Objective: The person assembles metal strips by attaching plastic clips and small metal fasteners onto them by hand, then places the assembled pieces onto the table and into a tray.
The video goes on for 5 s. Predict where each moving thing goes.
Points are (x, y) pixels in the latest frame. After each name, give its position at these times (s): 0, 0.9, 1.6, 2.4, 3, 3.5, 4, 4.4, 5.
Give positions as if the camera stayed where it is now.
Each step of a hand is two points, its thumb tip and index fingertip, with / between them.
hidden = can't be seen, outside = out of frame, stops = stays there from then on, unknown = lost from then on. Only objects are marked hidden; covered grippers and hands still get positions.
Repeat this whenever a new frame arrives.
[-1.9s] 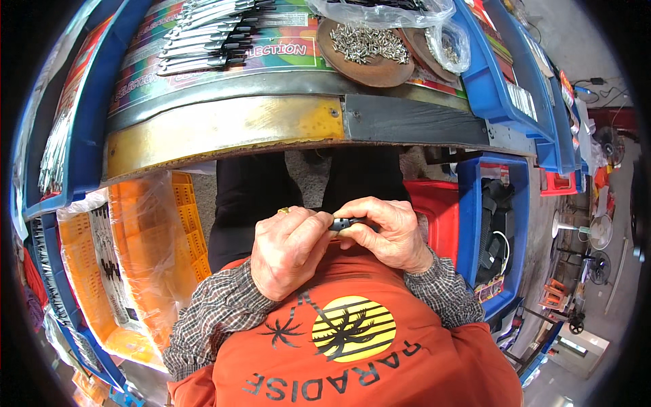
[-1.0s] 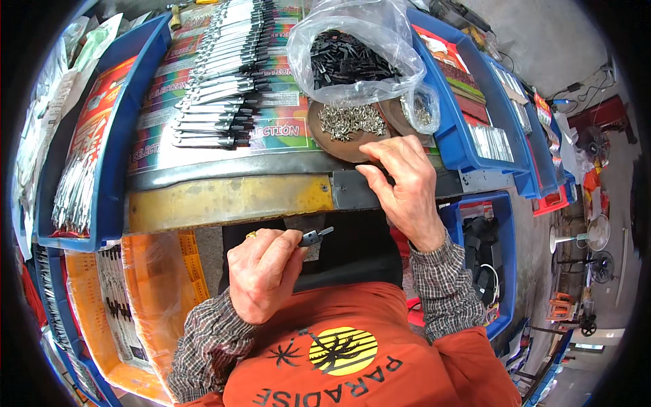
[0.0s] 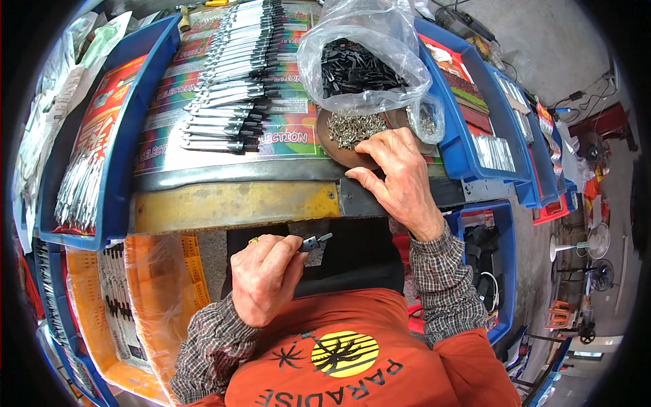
metal strip assembly with black clip: (310, 243) (316, 248) (325, 258) (324, 256) (331, 252) (308, 236) (309, 238) (312, 241) (318, 251)
left hand: (298, 251)/(299, 243) (304, 255)/(304, 247) (313, 267)/(315, 254) (309, 268)/(315, 254) (317, 266)/(321, 246) (294, 250)/(296, 234) (295, 251)/(297, 235) (299, 252)/(300, 242) (309, 262)/(309, 250)
right hand: (351, 173)/(364, 150) (355, 205)/(361, 200) (336, 255)/(336, 248) (333, 260)/(333, 249) (337, 245)/(336, 242) (349, 166)/(364, 143) (347, 167)/(366, 140) (356, 170)/(368, 160) (330, 250)/(335, 245)

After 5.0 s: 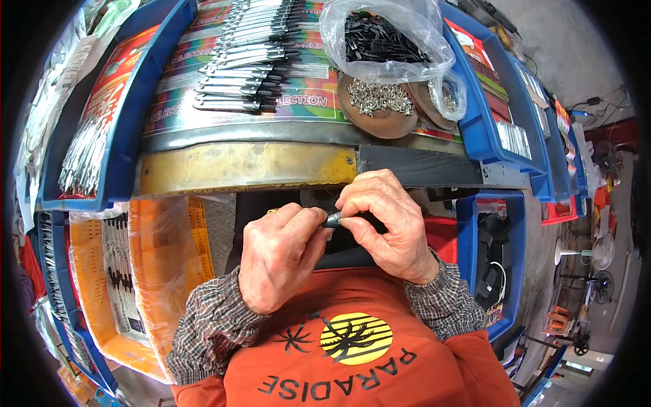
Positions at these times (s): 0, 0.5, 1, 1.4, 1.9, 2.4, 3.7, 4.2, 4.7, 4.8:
metal strip assembly with black clip: (332, 220) (334, 219) (340, 216) (339, 207) (336, 207) (243, 95) hidden hidden hidden hidden
left hand: (320, 231)/(322, 218) (319, 233)/(323, 218) (316, 231)/(325, 215) (320, 224)/(327, 206) (317, 221)/(325, 203) (227, 104)/(236, 91) (225, 108)/(237, 95) (98, 126)/(98, 125) (115, 126)/(110, 124) (116, 125)/(110, 124)
right hand: (344, 219)/(350, 213) (345, 225)/(351, 217) (341, 216)/(341, 209) (342, 206)/(333, 209) (334, 209)/(328, 206) (358, 185)/(357, 172) (365, 186)/(361, 176) (365, 181)/(362, 174) stops

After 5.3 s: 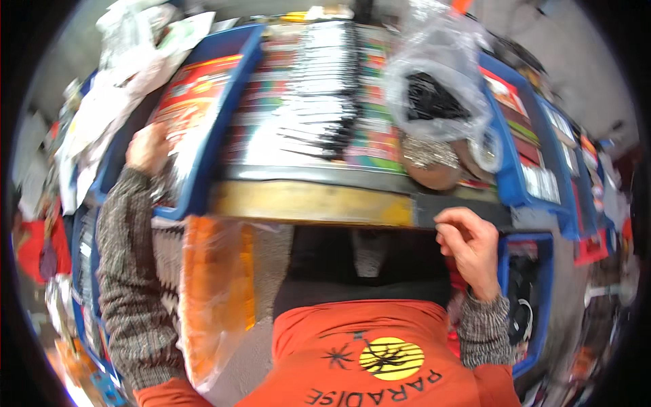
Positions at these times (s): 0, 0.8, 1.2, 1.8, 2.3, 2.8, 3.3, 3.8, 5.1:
thin metal strip: hidden hidden hidden hidden (349, 213) (391, 254) (397, 256) (398, 254) (394, 263)
flat metal strip: hidden hidden hidden (544, 174) (550, 180) (420, 256) (403, 256) (405, 254) (399, 263)
left hand: (165, 140)/(161, 141) (143, 123)/(145, 122) (179, 148)/(184, 133) (253, 178)/(257, 167) (343, 223)/(345, 214) (394, 254)/(396, 247) (396, 254)/(401, 248) (397, 255)/(403, 247) (399, 255)/(402, 254)
right hand: (440, 225)/(437, 222) (551, 169)/(550, 169) (544, 173)/(539, 163) (545, 180)/(544, 175) (541, 183)/(541, 181) (412, 265)/(408, 229) (394, 268)/(393, 229) (395, 265)/(394, 227) (406, 255)/(402, 225)

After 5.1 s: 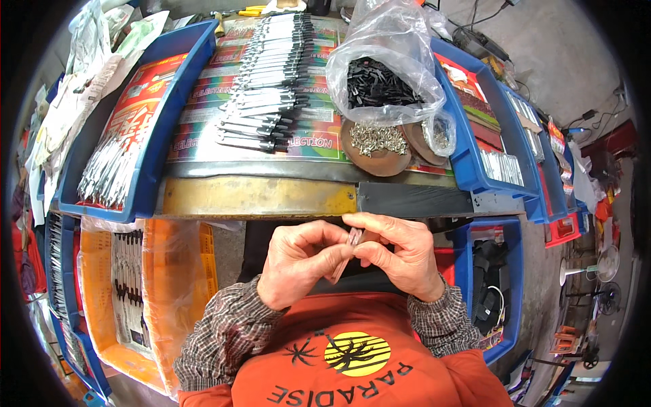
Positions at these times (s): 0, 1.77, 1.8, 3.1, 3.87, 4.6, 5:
thin metal strip: (343, 254) (328, 221) (329, 221) (345, 251) (342, 267) (340, 278) (341, 283)
flat metal strip: (349, 254) (331, 226) (332, 226) (347, 255) (343, 270) (342, 280) (342, 284)
black plastic clip: hidden (383, 92) (386, 92) (360, 243) (351, 264) (350, 276) (351, 281)
left hand: (348, 246)/(351, 245) (318, 232)/(320, 222) (319, 232)/(320, 222) (333, 259)/(340, 249) (332, 274)/(338, 264) (336, 285)/(337, 276) (336, 289)/(338, 280)
right hand: (355, 246)/(350, 214) (388, 96)/(388, 88) (390, 97)/(390, 89) (363, 245)/(355, 234) (351, 269)/(346, 258) (348, 284)/(347, 267) (348, 288)/(347, 274)

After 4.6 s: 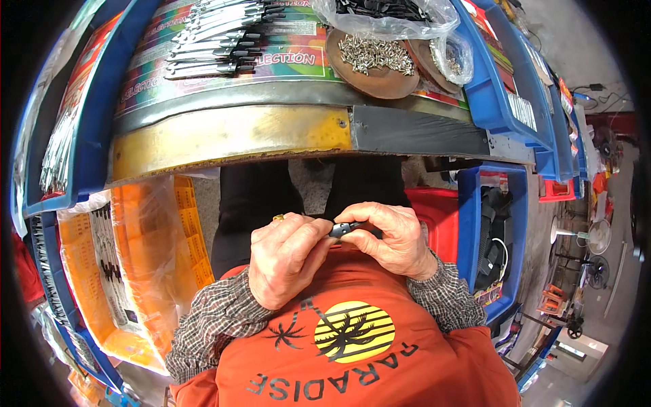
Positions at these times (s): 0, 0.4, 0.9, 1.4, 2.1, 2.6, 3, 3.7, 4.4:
thin metal strip: (332, 232) (333, 237) (335, 223) (311, 194) (308, 191) (312, 194) (319, 198) hidden hidden
flat metal strip: (334, 234) (334, 239) (336, 225) (312, 198) (309, 195) (313, 197) (320, 201) hidden hidden
black plastic clip: (344, 228) (345, 235) (348, 221) (325, 190) (322, 187) (325, 190) (333, 194) stops
left hand: (327, 240)/(328, 230) (327, 244)/(330, 235) (326, 231)/(330, 220) (303, 202)/(305, 191) (298, 205)/(298, 190) (302, 207)/(302, 195) (312, 206)/(313, 195) (321, 214)/(321, 199) (313, 209)/(320, 193)
right hand: (341, 238)/(340, 217) (342, 242)/(340, 225) (346, 229)/(345, 208) (401, 102)/(409, 81) (387, 107)/(405, 81) (399, 105)/(400, 95) (374, 153)/(379, 146) (344, 196)/(350, 186) (342, 211)/(340, 185)

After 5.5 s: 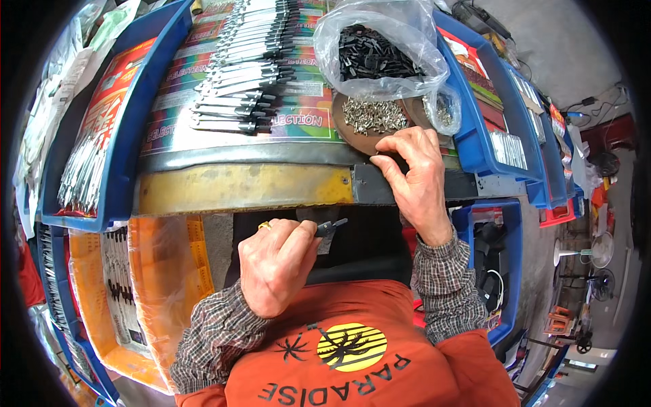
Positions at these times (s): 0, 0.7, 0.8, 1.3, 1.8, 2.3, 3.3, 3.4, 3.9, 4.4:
black plastic clip: (329, 227) (334, 238) (335, 243) (340, 248) (335, 244) (330, 236) (334, 225) (330, 216) (246, 77) hidden
left hand: (310, 239)/(312, 229) (322, 249)/(324, 235) (323, 253)/(327, 238) (328, 260)/(328, 249) (324, 254)/(326, 244) (316, 248)/(320, 236) (315, 238)/(320, 224) (306, 227)/(309, 214) (228, 88)/(235, 74) (252, 63)/(260, 54)
right hand: (377, 158)/(385, 146) (344, 232)/(352, 223) (341, 239)/(347, 231) (349, 245)/(355, 237) (345, 251)/(345, 236) (340, 249)/(335, 237) (331, 228)/(330, 214) (338, 224)/(339, 197) (359, 193)/(355, 180) (355, 199)/(353, 187)

